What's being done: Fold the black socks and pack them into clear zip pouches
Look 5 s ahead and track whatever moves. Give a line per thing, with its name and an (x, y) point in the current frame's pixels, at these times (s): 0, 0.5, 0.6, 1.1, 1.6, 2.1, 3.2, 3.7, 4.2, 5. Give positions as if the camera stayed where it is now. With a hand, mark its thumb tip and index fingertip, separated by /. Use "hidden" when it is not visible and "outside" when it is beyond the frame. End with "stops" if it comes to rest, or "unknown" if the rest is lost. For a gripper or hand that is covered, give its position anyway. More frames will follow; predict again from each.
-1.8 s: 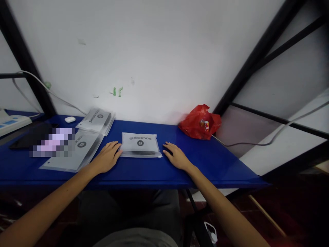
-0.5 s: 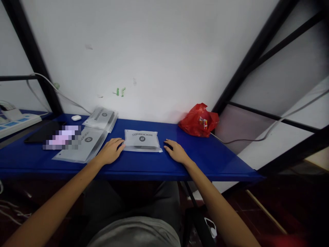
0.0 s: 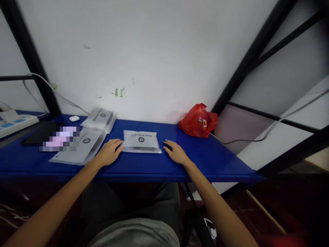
clear zip pouch with logo: (141, 141) (141, 141) (141, 141) (141, 141) (141, 141) (139, 137) (130, 126) (131, 124) (128, 122) (128, 122)
left hand: (123, 146)/(123, 142) (123, 146)/(123, 142) (123, 146)/(123, 142) (123, 146)/(123, 143) (124, 145)/(125, 139) (139, 142)/(141, 134) (137, 124)/(133, 120) (135, 121)/(131, 119) (137, 128)/(134, 124) (131, 141)/(131, 138)
right hand: (164, 147)/(163, 142) (164, 147)/(162, 142) (164, 147)/(163, 142) (164, 147)/(163, 142) (164, 145)/(163, 140) (145, 143)/(144, 135) (159, 137)/(158, 134) (159, 137)/(158, 134) (159, 138)/(158, 134) (158, 146)/(157, 141)

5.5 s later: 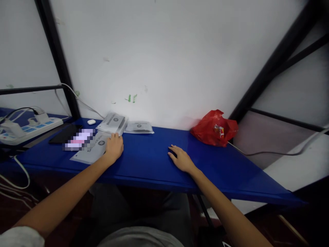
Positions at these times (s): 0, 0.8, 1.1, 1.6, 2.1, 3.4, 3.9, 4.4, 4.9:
clear zip pouch with logo: (95, 147) (127, 155) (144, 146) (145, 145) (148, 146) (156, 154) (156, 159) (138, 150) (117, 146)
left hand: (122, 142)/(121, 140) (138, 161)/(143, 162) (147, 156)/(150, 158) (156, 157)/(156, 157) (145, 153)/(146, 154) (149, 146)/(143, 149) (138, 146)/(136, 149) (122, 131)/(123, 133) (133, 145)/(131, 143)
right hand: (169, 153)/(168, 147) (169, 153)/(167, 148) (164, 160)/(161, 156) (161, 156)/(158, 157) (166, 155)/(160, 157) (160, 153)/(160, 149) (159, 153)/(156, 150) (177, 152)/(174, 147) (173, 150)/(173, 150)

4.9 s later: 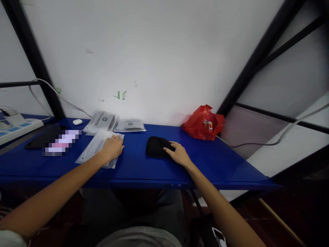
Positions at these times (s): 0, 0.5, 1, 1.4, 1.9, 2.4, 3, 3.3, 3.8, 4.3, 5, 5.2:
clear zip pouch with logo: (101, 149) (96, 153) (96, 153) (96, 153) (96, 153) (96, 153) (90, 166) (96, 162) (89, 164) stops
pair of black socks: (159, 147) (155, 147) (155, 147) (154, 147) (157, 152) (142, 154) (147, 151) (149, 151) stops
left hand: (123, 145)/(122, 142) (140, 147)/(137, 141) (137, 146)/(138, 141) (168, 156)/(163, 149) (153, 139)/(152, 140) (137, 154)/(133, 149) (113, 145)/(111, 140) (104, 134)/(98, 132) (94, 134)/(91, 137) (93, 131)/(92, 134) (105, 116)/(104, 113) (111, 116)/(109, 112)
right hand: (165, 147)/(165, 147) (173, 149)/(175, 144) (173, 149)/(174, 144) (174, 149)/(175, 144) (174, 149)/(174, 144) (154, 157)/(153, 153) (175, 154)/(173, 152) (175, 153)/(172, 151) (124, 131)/(127, 134) (120, 129)/(120, 131) (114, 118)/(115, 119) (115, 117)/(116, 119)

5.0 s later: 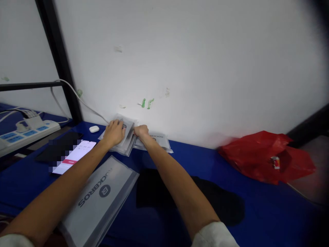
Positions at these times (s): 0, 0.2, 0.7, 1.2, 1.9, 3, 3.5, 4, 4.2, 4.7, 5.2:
pair of black socks: (189, 196) (189, 196) (189, 196) (189, 196) (189, 196) (189, 196) (191, 202) (176, 189) (177, 180) (196, 240) (175, 195)
left hand: (124, 128)/(122, 123) (131, 128)/(128, 122) (133, 132)/(128, 128) (154, 161)/(151, 150) (127, 173)/(132, 162) unknown
right hand: (133, 130)/(134, 131) (134, 129)/(135, 131) (148, 134)/(147, 136) (194, 166)/(189, 162) (199, 202)/(194, 190) (200, 204)/(195, 192) (215, 204)/(209, 195) (197, 190)/(194, 182) (200, 177)/(197, 174) (231, 229)/(229, 229) (203, 190)/(198, 186)

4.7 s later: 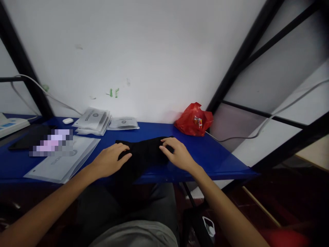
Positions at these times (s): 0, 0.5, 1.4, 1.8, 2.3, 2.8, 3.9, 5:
pair of black socks: (142, 156) (137, 147) (140, 142) (140, 147) (138, 148) (138, 148) (137, 149) (135, 147)
left hand: (130, 156)/(130, 154) (128, 151)/(125, 147) (122, 147)/(120, 147) (135, 154)/(130, 148) (133, 150)/(125, 142) (128, 147)/(123, 139) (125, 149)/(126, 148) (115, 142)/(116, 141)
right hand: (160, 148)/(161, 150) (154, 141)/(151, 140) (160, 149)/(155, 150) (158, 139)/(155, 142) (161, 136)/(157, 137) (166, 140)/(164, 138) (157, 145)/(156, 145) (153, 142)/(153, 141)

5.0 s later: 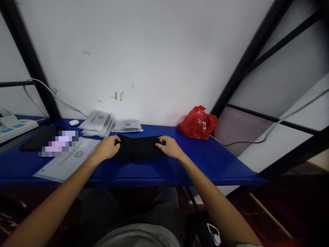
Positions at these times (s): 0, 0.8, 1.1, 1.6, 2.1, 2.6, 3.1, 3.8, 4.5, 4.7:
left hand: (119, 144)/(120, 143) (117, 156)/(120, 158) (119, 149)/(118, 152) (130, 150)/(130, 143) (127, 152)/(124, 146) (120, 157)/(114, 157) (126, 134)/(121, 130) (126, 146)/(120, 148) (131, 147)/(128, 143) (123, 140)/(123, 137)
right hand: (157, 144)/(157, 144) (161, 156)/(157, 155) (162, 149)/(158, 150) (142, 154)/(141, 145) (158, 145)/(156, 140) (167, 146)/(165, 140) (167, 143)/(166, 140) (144, 151)/(138, 146) (150, 152)/(142, 147) (162, 148)/(157, 144)

